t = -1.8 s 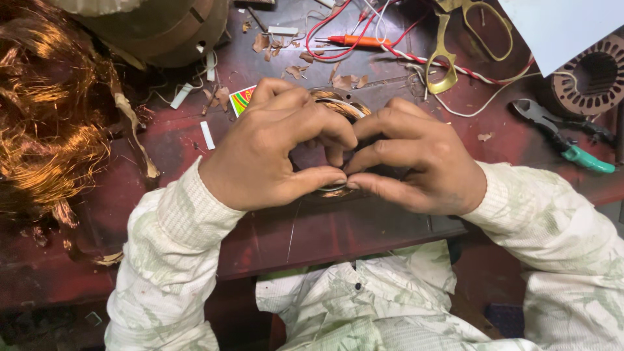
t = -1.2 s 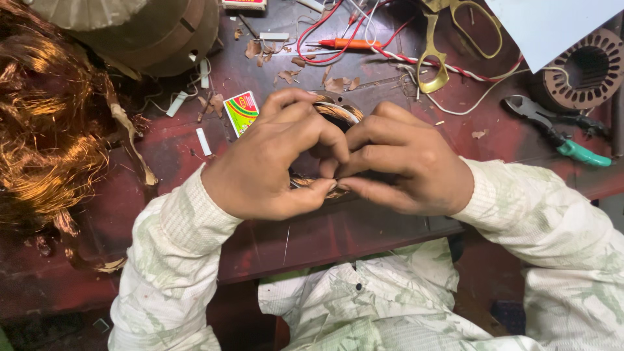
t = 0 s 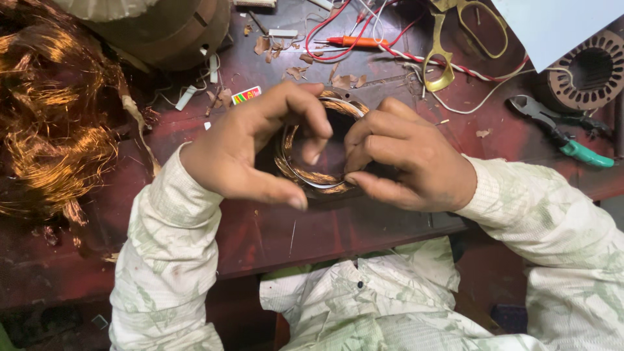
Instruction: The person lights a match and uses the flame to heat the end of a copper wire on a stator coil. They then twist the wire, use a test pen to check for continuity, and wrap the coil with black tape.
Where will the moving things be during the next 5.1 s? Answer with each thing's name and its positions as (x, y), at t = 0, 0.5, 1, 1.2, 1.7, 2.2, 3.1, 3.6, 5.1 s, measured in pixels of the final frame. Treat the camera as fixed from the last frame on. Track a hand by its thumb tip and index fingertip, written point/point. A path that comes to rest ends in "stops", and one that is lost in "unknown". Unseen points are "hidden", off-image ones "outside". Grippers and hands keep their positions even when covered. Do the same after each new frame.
left hand: (299, 203)/(313, 137) (328, 187)/(328, 160) (287, 160)/(271, 134) (296, 158)/(284, 136) (347, 159)/(338, 136) (400, 177)/(410, 157) (388, 174)/(392, 164) (386, 171)/(392, 164) (392, 172)/(392, 165)
right hand: (356, 183)/(358, 174) (352, 185)/(357, 175) (354, 181)/(359, 172) (364, 174)/(364, 162) (460, 171)/(479, 156) (422, 158)/(430, 152) (446, 172)/(453, 153) (413, 179)/(414, 179) (470, 171)/(484, 173)

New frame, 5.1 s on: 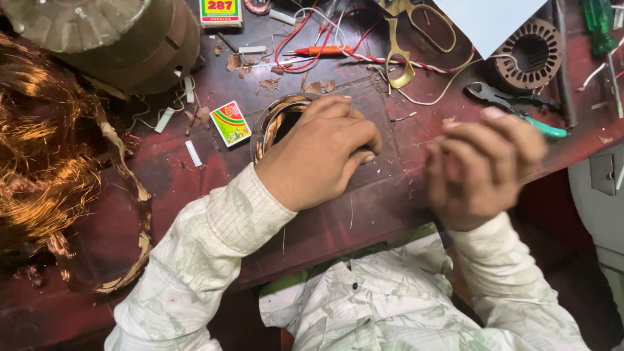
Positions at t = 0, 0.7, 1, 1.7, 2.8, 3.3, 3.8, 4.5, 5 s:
copper-wound stator coil: (296, 139) (300, 135) (301, 127) (312, 147) (288, 130) (275, 115) stops
orange test probe with red lead: (318, 51) (318, 51) (318, 51) (318, 51) hidden (383, 7) hidden hidden hidden
translucent test pen with metal tip: (328, 16) (328, 16) (328, 16) (328, 16) hidden (348, 25) (355, 35) stops
left hand: (369, 157)/(368, 150) (366, 166)/(369, 158) (379, 184)/(386, 171) (307, 137)/(297, 93) (268, 100)/(255, 65) (255, 83)/(231, 55) (263, 78)/(235, 44) (264, 78)/(238, 49) (262, 73)/(239, 50)
right hand: (436, 146)/(448, 146) (398, 50)/(402, 47) (391, 57)/(397, 53) (380, 29)/(371, 9) (348, 51)/(344, 37) (393, 22)/outside (373, 62)/(359, 52) (395, 64)/(383, 67) outside

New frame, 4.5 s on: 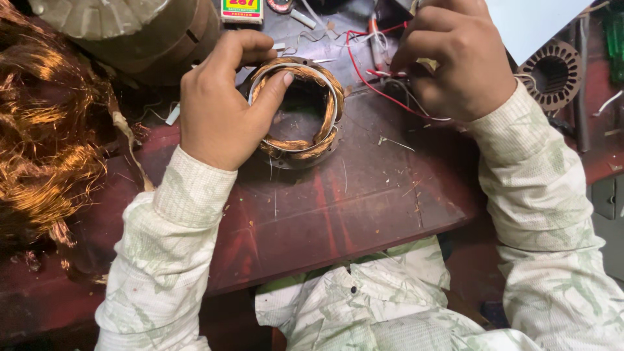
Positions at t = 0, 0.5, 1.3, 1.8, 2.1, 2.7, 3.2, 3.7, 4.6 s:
orange test probe with red lead: hidden hidden (237, 75) (221, 78) (233, 80) (233, 78) (230, 122) (236, 131) (245, 143)
translucent test pen with metal tip: (376, 44) (376, 44) (376, 44) (389, 40) (408, 34) (399, 86) (392, 130) (381, 107) (397, 119)
left hand: (285, 74)/(263, 45) (284, 69)/(264, 46) (298, 109)/(291, 87) (234, 110)/(241, 63) (251, 106)/(238, 51) (243, 98)/(209, 29) (264, 120)/(287, 113) (236, 138)/(238, 123) (247, 152)/(259, 135)
right hand: (415, 69)/(403, 71) (473, 6)/outside (394, 78)/(387, 69) (380, 74)/(371, 58) (401, 53)/(398, 37) (544, 29)/outside (392, 133)/(396, 130) (392, 106)/(383, 104) (385, 153)/(395, 126)

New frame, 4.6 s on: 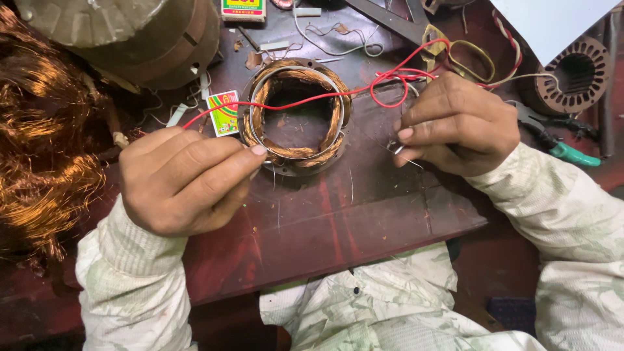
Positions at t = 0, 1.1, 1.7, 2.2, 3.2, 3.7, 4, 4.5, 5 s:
orange test probe with red lead: (239, 156) (273, 207) (275, 206) (277, 204) (279, 207) (286, 212) (284, 218) (258, 165) (266, 163)
translucent test pen with metal tip: (404, 145) hidden (392, 159) (398, 145) (422, 148) (432, 125) (441, 124) (379, 169) (358, 163)
left hand: (244, 161)/(255, 147) (269, 218)/(272, 207) (280, 210)/(266, 204) (282, 210)/(269, 200) (286, 212)/(271, 203) (292, 218)/(278, 211) (289, 224)/(272, 217) (263, 174)/(246, 165) (271, 174)/(255, 162)

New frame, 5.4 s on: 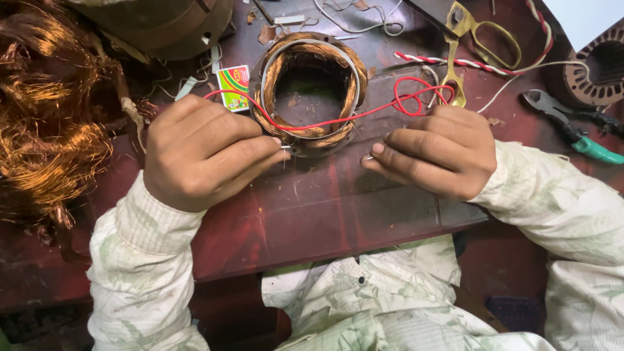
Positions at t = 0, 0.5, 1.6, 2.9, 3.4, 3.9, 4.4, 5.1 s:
orange test probe with red lead: (278, 147) (278, 152) (278, 152) (289, 170) stops
translucent test pen with metal tip: (373, 157) (376, 157) (392, 140) (446, 89) (420, 117) (420, 125) (431, 124) (431, 123)
left hand: (282, 152)/(266, 146) (281, 152)/(269, 150) (281, 152)/(267, 150) (292, 175)/(283, 160) (288, 177)/(284, 160) (288, 171)/(274, 161) (290, 174)/(281, 159) (287, 180)/(278, 161)
right hand: (376, 157)/(381, 150) (377, 157)/(383, 148) (386, 146)/(400, 129) (439, 91)/(450, 74) (415, 122)/(427, 99) (413, 131)/(423, 109) stops

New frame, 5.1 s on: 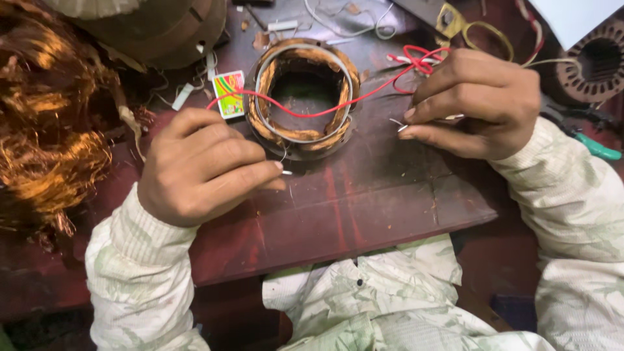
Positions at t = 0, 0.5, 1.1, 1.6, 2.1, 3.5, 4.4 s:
orange test probe with red lead: (280, 173) (283, 174) (279, 183) (277, 185) (274, 189) (251, 69) (269, 1)
translucent test pen with metal tip: (421, 123) (406, 130) (407, 133) (416, 131) (426, 126) (475, 63) (406, 72)
left hand: (280, 183)/(270, 164) (288, 183)/(276, 165) (283, 186)/(268, 177) (282, 192)/(269, 182) (279, 197)/(265, 186) (238, 110)/(239, 107) (261, 108)/(259, 63)
right hand: (400, 131)/(413, 111) (399, 136)/(410, 115) (401, 137)/(413, 118) (412, 137)/(426, 117) (419, 132)/(433, 111) (460, 28)/(462, 13) (402, 70)/(417, 5)

